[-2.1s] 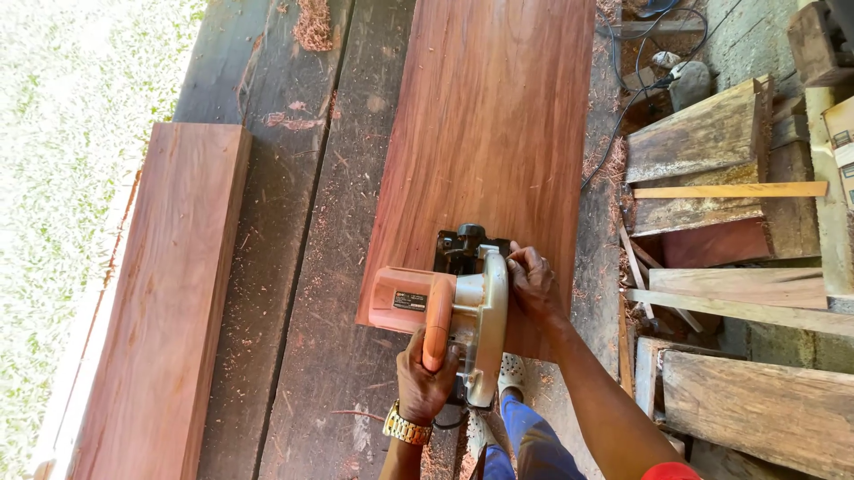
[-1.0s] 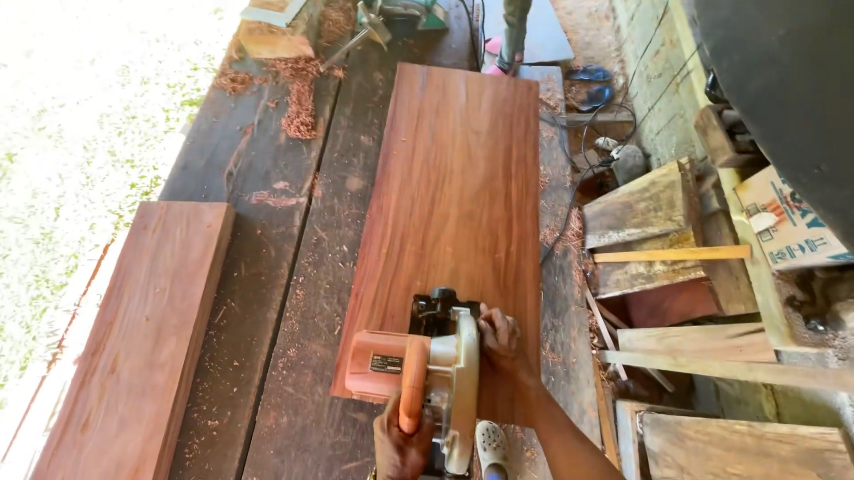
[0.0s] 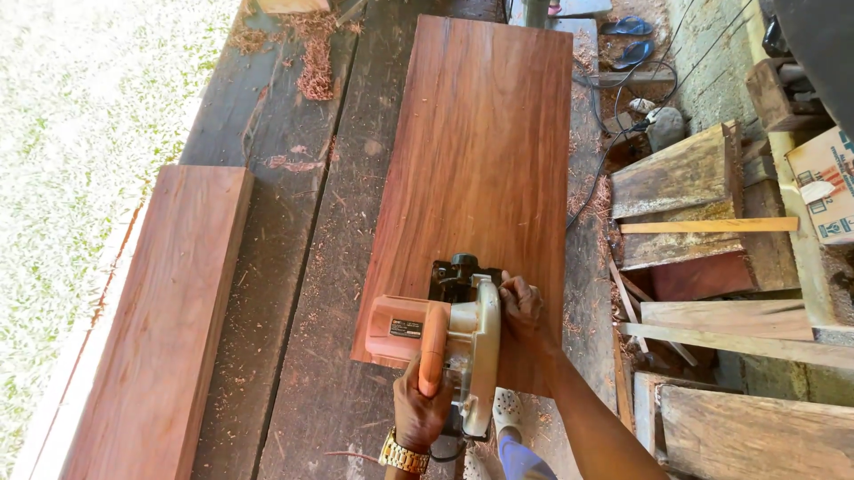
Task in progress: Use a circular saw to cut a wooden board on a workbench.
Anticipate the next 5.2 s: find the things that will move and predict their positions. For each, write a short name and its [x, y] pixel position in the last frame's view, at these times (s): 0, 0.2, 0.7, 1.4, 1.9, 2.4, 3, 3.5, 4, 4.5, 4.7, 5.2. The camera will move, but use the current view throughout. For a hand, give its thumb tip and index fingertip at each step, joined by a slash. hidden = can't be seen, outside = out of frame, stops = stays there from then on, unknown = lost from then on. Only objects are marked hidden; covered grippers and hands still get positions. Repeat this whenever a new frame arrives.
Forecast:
orange and silver circular saw: [448, 329] [448, 327] [448, 340] [451, 319] [451, 321] [450, 319] [451, 317] stops
left hand: [448, 372]/[442, 352] [449, 371]/[443, 350] [446, 386]/[441, 359] [448, 366]/[443, 346] [450, 365]/[446, 343] [450, 361]/[446, 341] [449, 363]/[448, 339] stops

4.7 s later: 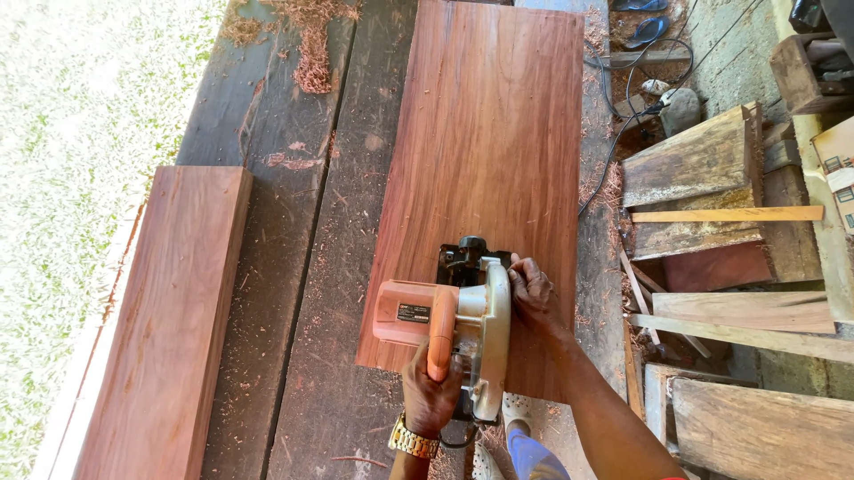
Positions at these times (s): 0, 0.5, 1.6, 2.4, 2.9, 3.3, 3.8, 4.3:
orange and silver circular saw: [456, 313] [456, 311] [457, 308] [451, 304] [452, 298] stops
left hand: [457, 363]/[452, 334] [457, 359]/[451, 334] [457, 354]/[452, 327] [452, 344]/[444, 322] [450, 336]/[446, 329] [449, 335]/[442, 308] stops

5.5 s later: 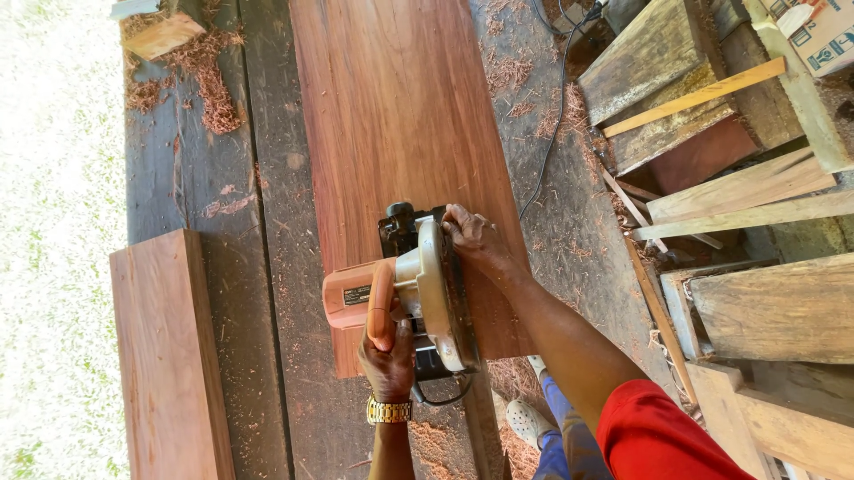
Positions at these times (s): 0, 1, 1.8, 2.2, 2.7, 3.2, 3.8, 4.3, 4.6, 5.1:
left hand: [404, 321]/[396, 302] [405, 321]/[397, 304] [402, 319]/[398, 324] [404, 319]/[399, 325] [406, 314]/[402, 316] [405, 309]/[399, 295] [404, 306]/[398, 288] stops
right hand: [445, 222]/[448, 220] [444, 220]/[447, 219] [443, 220]/[445, 218] [444, 219]/[443, 214] [481, 351]/[487, 317] [473, 369]/[476, 338] [473, 364]/[473, 333] [473, 360]/[473, 332] stops

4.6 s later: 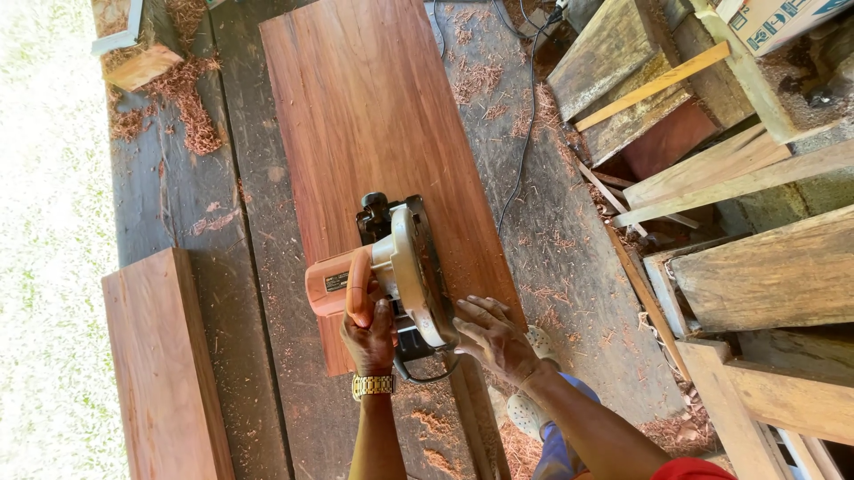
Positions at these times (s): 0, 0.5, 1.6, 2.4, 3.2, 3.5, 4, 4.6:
orange and silver circular saw: [380, 268] [380, 267] [379, 263] [378, 261] [376, 257] [377, 257] [376, 254] [378, 249]
left hand: [383, 301]/[378, 288] [383, 300]/[379, 292] [380, 294]/[375, 282] [379, 293]/[374, 283] [379, 288]/[374, 277] [379, 288]/[375, 280] [381, 284]/[374, 273] [386, 282]/[378, 271]
right hand: [458, 350]/[456, 325] [457, 349]/[455, 322] [457, 346]/[453, 316] [457, 343]/[453, 315] [458, 336]/[451, 312] stops

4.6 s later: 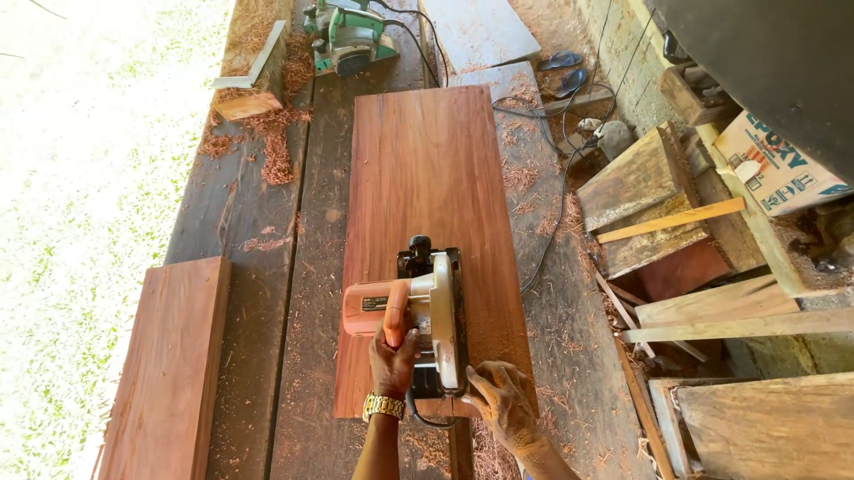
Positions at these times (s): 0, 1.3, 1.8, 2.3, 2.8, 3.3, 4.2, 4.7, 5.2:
left hand: [416, 331]/[409, 320] [414, 326]/[409, 310] [414, 322]/[409, 307] [414, 320]/[409, 306] [413, 318]/[411, 313] [413, 317]/[409, 312] [415, 315]/[409, 302] [416, 311]/[410, 295] [415, 311]/[409, 291]
right hand: [466, 403]/[468, 371] [467, 397]/[471, 366] [468, 395]/[471, 365] [469, 390]/[471, 365] [473, 385]/[471, 360] [475, 384]/[472, 359] [473, 383]/[473, 356] [478, 379]/[473, 354] [479, 378]/[474, 354]

